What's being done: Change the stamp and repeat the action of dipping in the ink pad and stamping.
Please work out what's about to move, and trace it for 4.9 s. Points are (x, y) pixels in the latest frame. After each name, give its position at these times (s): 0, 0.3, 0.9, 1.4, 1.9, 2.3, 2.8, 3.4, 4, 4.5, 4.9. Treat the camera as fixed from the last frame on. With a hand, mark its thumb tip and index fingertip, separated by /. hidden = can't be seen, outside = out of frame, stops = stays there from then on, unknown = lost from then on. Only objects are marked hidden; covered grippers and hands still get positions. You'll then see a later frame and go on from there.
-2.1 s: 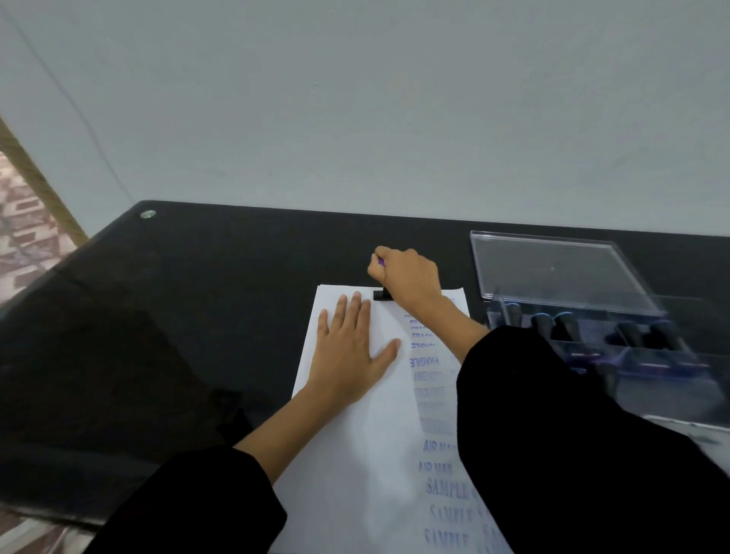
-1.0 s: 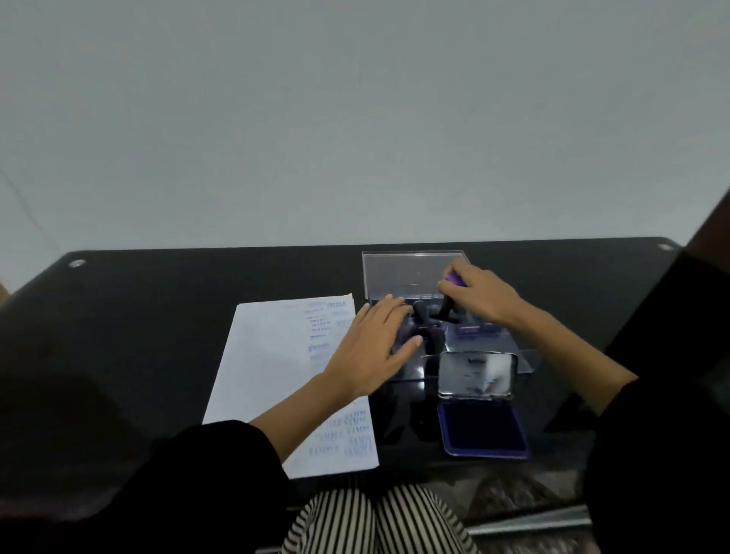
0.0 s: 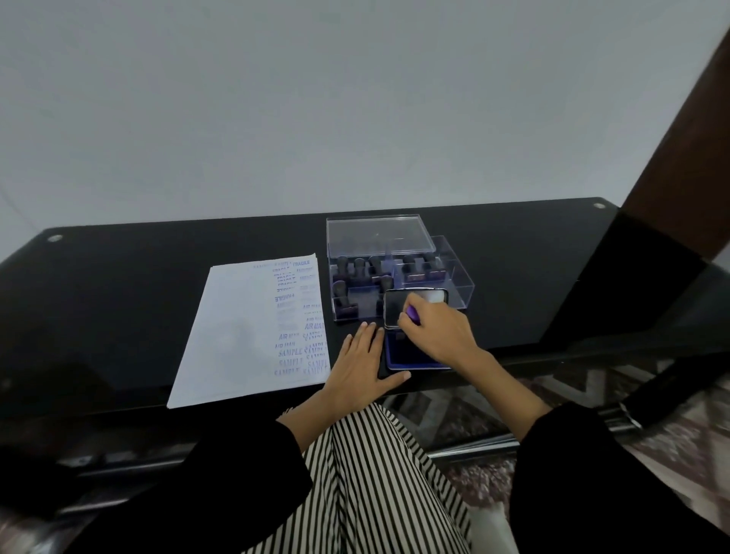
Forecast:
black rubber stamp with purple top: (413, 322) (405, 329) (406, 330) (406, 329) (407, 338) (406, 327) (405, 330) (335, 241) (266, 245) (263, 254) (261, 251)
left hand: (408, 369)/(382, 322) (403, 365)/(381, 323) (406, 368)/(382, 324) (401, 366)/(379, 323) (399, 363)/(379, 323) (399, 362)/(379, 323) (401, 363)/(382, 322) (278, 259)/(280, 251) (243, 270)/(237, 254) (246, 279)/(236, 260) (246, 279)/(236, 261)
right hand: (401, 310)/(409, 316) (394, 319)/(404, 323) (397, 317)/(404, 328) (399, 324)/(406, 329) (398, 323)/(402, 335) (399, 324)/(404, 328) (397, 319)/(402, 332) (330, 226)/(336, 242) (256, 229)/(266, 241) (253, 237)/(264, 250) (250, 232)/(261, 245)

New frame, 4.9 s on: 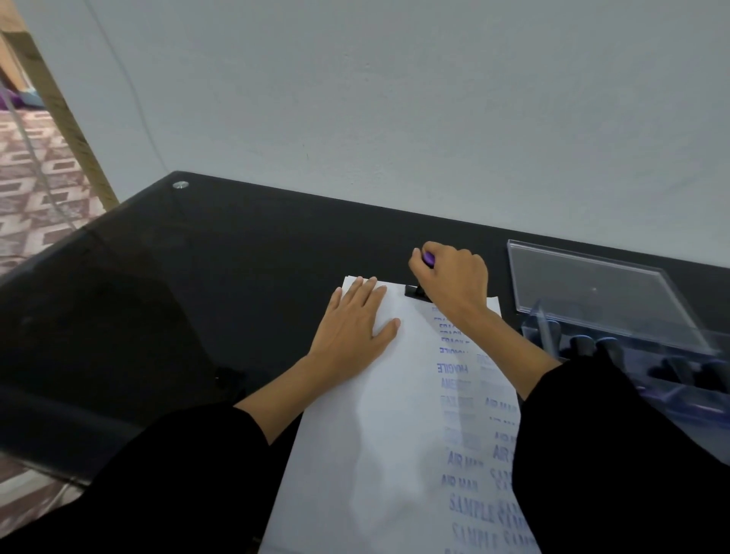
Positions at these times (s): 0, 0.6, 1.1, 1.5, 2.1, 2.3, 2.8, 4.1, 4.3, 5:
black rubber stamp with purple top: (425, 278) (418, 288) (417, 288) (421, 283) (500, 282) (568, 292) outside outside outside outside
left hand: (395, 314)/(383, 279) (396, 315)/(383, 278) (395, 314)/(382, 280) (396, 314)/(384, 279) (399, 314)/(388, 282) (444, 325)/(436, 295) outside outside/(671, 529) outside/(670, 528) outside/(668, 523)
right hand: (418, 245)/(428, 269) (411, 261)/(420, 274) (410, 261)/(420, 272) (415, 253)/(425, 271) (497, 250)/(510, 276) (566, 248)/(581, 285) outside outside outside outside

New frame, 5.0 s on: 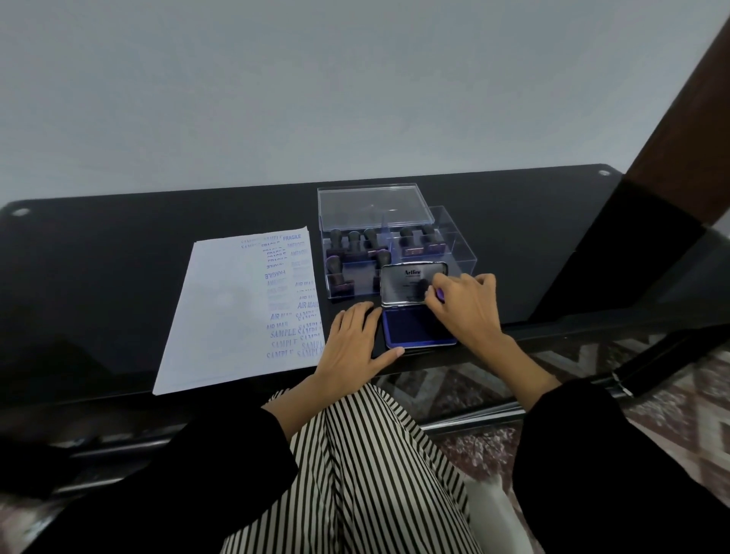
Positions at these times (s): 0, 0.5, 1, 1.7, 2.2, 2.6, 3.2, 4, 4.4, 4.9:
black rubber stamp with purple top: (440, 303) (437, 304) (428, 302) (443, 304) (442, 304) (436, 302) (434, 300) (300, 209) (251, 235) (248, 234)
left hand: (405, 345)/(381, 303) (400, 344)/(379, 302) (400, 346)/(379, 301) (400, 346)/(379, 302) (402, 346)/(379, 302) (401, 346)/(377, 302) (401, 345)/(378, 300) (244, 246)/(247, 236) (219, 251)/(211, 232) (226, 257)/(219, 238)
right hand: (434, 284)/(442, 298) (429, 293)/(434, 307) (423, 288)/(427, 301) (437, 281)/(441, 301) (437, 281)/(440, 300) (432, 278)/(435, 298) (426, 283)/(432, 303) (269, 192)/(294, 207) (235, 216)/(246, 226) (230, 213)/(242, 225)

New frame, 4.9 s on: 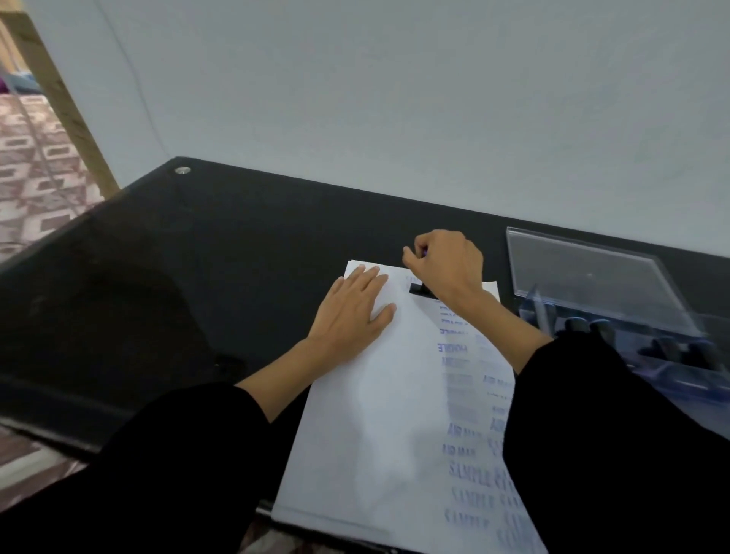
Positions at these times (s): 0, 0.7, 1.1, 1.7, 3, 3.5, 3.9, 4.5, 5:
black rubber stamp with purple top: (425, 274) (424, 268) (418, 279) (416, 281) (493, 279) outside outside outside outside
left hand: (391, 299)/(384, 266) (391, 304)/(383, 271) (392, 304)/(383, 272) (393, 303)/(384, 271) (394, 305)/(385, 272) (514, 352)/(506, 331) outside/(664, 484) outside/(645, 482) outside/(649, 482)
right hand: (410, 240)/(423, 262) (423, 239)/(428, 259) (412, 248)/(416, 266) (410, 247)/(414, 263) (497, 244)/(502, 272) (699, 339)/(726, 356) outside (712, 530)/outside (707, 531)/outside

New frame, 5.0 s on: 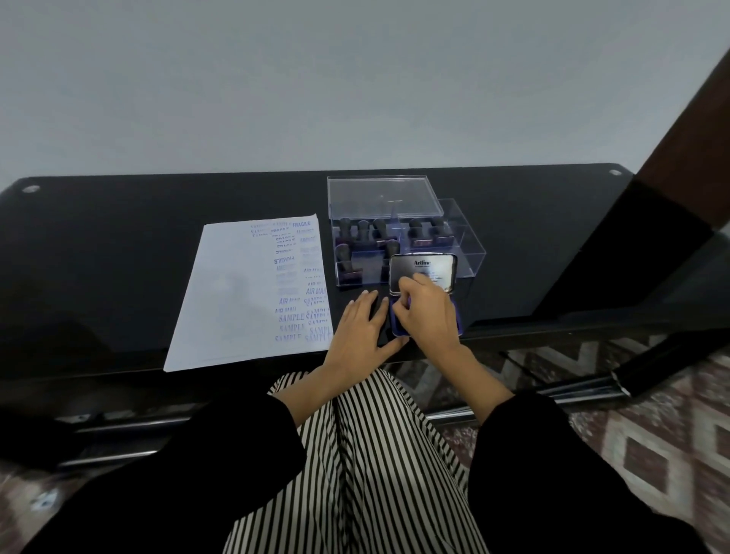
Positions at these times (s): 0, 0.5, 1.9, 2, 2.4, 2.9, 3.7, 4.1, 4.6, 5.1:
black rubber stamp with purple top: (408, 305) (409, 308) (402, 298) (403, 300) (407, 306) (405, 305) (410, 279) (306, 205) (260, 217) (260, 223)
left hand: (405, 332)/(385, 289) (404, 331)/(385, 290) (404, 334)/(385, 293) (404, 334)/(385, 293) (405, 333)/(384, 292) (404, 332)/(385, 291) (358, 290)/(365, 280) (242, 210)/(250, 206) (234, 232)/(232, 214) (235, 236)/(229, 218)
right hand: (401, 297)/(407, 301) (400, 300)/(406, 304) (397, 285)/(400, 292) (398, 288)/(403, 294) (401, 297)/(407, 302) (400, 299)/(407, 303) (398, 268)/(401, 275) (278, 183)/(296, 198) (245, 200)/(253, 213) (252, 207)/(256, 220)

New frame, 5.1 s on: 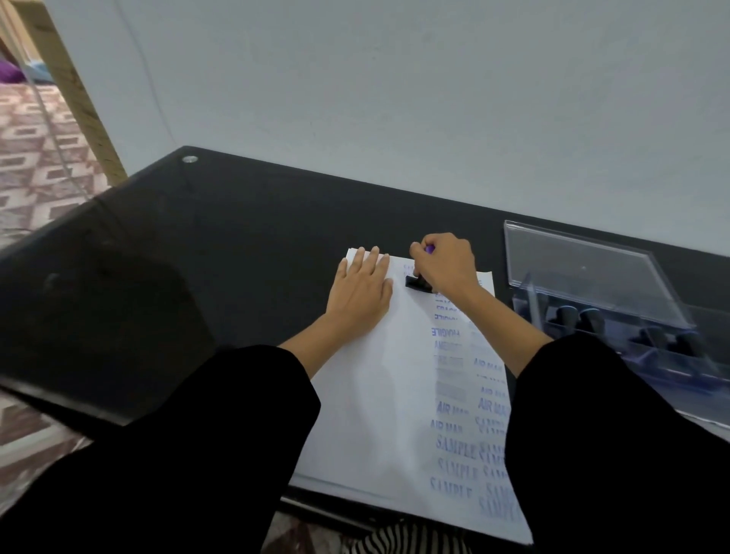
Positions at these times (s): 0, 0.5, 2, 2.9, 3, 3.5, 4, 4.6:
black rubber stamp with purple top: (424, 268) (416, 272) (413, 273) (414, 271) (415, 270) (519, 260) (621, 342) (600, 359)
left hand: (387, 275)/(383, 248) (389, 275)/(383, 248) (389, 275)/(384, 248) (389, 273)/(385, 246) (388, 274)/(384, 246) (387, 274)/(393, 260) (535, 316)/(536, 284) (563, 355)/(549, 311)
right hand: (420, 244)/(422, 264) (414, 244)/(414, 264) (414, 244)/(412, 255) (410, 240)/(412, 250) (412, 240)/(412, 258) (522, 236)/(510, 250) (600, 320)/(638, 328) (577, 353)/(599, 343)

